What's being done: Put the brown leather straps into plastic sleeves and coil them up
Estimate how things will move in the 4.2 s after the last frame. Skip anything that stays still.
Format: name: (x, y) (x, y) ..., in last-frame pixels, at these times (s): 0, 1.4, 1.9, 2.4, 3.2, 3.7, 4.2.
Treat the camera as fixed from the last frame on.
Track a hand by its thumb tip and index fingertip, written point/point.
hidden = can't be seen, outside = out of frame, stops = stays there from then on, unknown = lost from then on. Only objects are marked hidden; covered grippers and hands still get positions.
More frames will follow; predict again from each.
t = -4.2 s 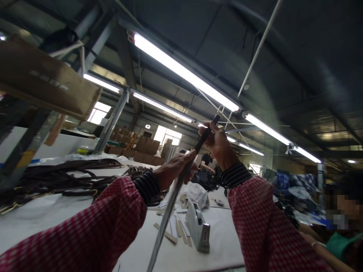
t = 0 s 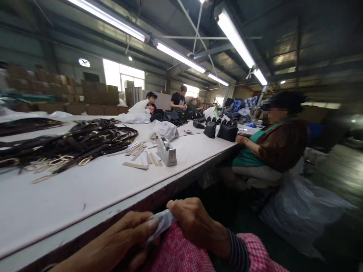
brown leather strap in a clear plastic sleeve: (162, 222) (150, 236) (148, 197) (146, 212) (144, 224) (152, 233) (147, 217)
right hand: (172, 216)/(168, 221) (167, 215)/(158, 217) (148, 221)/(145, 231) (150, 223)/(150, 247) (149, 210)/(154, 230) (151, 265)/(152, 236) (155, 213)/(155, 212)

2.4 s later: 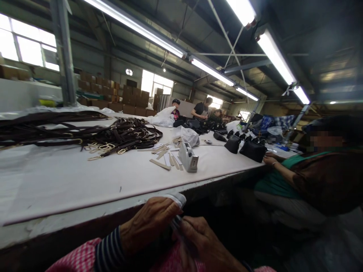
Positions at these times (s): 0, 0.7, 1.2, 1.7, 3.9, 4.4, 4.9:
brown leather strap in a clear plastic sleeve: (176, 208) (173, 218) (178, 230) (176, 213) (173, 157) (171, 181) (157, 173)
right hand: (181, 219)/(176, 242) (180, 207)/(180, 228) (177, 260)/(177, 233) (184, 211)/(181, 211) (177, 191)/(172, 189) (191, 190)/(192, 209) (175, 169)/(173, 166)

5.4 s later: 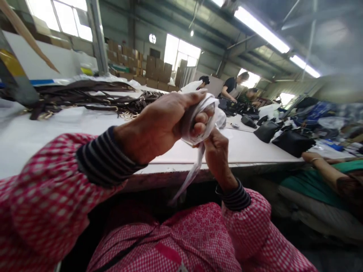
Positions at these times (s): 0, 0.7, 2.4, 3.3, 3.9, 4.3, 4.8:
brown leather strap in a clear plastic sleeve: (199, 121) (191, 135) (168, 143) (167, 151) (165, 147) (166, 146) (167, 144)
left hand: (206, 89)/(213, 107) (197, 145)/(194, 149) unknown
right hand: (201, 130)/(196, 136) (203, 156)/(191, 169) (176, 144)/(172, 142) (176, 155)/(169, 149) (169, 154)/(165, 147) (172, 152)/(169, 148) (185, 137)/(184, 139)

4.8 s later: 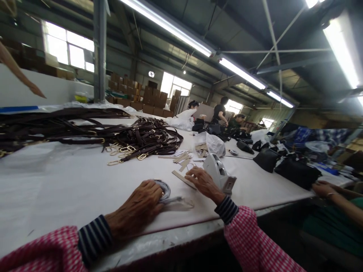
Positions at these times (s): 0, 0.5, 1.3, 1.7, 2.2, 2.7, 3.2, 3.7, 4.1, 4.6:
brown leather strap in a clear plastic sleeve: (163, 192) (145, 176) (152, 177) (149, 175) (148, 184) (148, 185) (148, 183) (156, 187) (153, 188) (153, 192)
small white cardboard strip: hidden hidden hidden (182, 179) (180, 167) (157, 182) hidden hidden hidden hidden
left hand: (163, 203)/(160, 205) (151, 169)/(141, 180) (157, 176)/(147, 186) (152, 170)/(144, 182) (150, 171)/(153, 176) (152, 174)/(153, 178) (152, 169)/(149, 179) (158, 193)/(157, 196) (155, 195)/(155, 197) (152, 191)/(154, 192)
right hand: (185, 178)/(184, 180) (189, 185)/(187, 189) (190, 186)/(188, 189) (188, 184)/(187, 183) (183, 176)/(181, 180) (162, 189)/(163, 195) (157, 182)/(154, 185) (158, 197)/(152, 200) (161, 197)/(157, 202) (155, 195)/(156, 190)

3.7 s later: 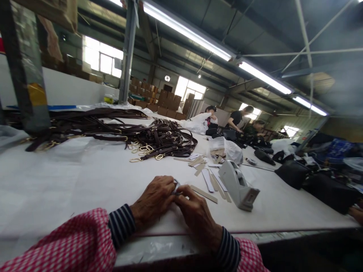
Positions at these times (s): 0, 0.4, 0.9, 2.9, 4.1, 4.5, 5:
brown leather strap in a clear plastic sleeve: (175, 188) (172, 189) (172, 192) (170, 190) (174, 191) (175, 190) (171, 180)
left hand: (177, 194)/(175, 197) (174, 196)/(174, 198) (172, 191)/(173, 193) (173, 199)/(172, 199) (174, 197)/(171, 198) (174, 197)/(171, 198) (173, 181)/(168, 185)
right hand: (178, 199)/(171, 201) (179, 199)/(176, 203) (174, 196)/(175, 191) (179, 206)/(173, 202) (253, 181)/(253, 185) (258, 180)/(256, 183) (255, 194)/(257, 200)

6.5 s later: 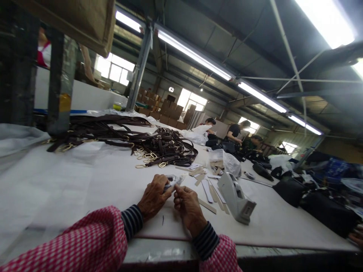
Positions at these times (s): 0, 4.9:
left hand: (173, 186)/(168, 189) (176, 163)/(174, 169)

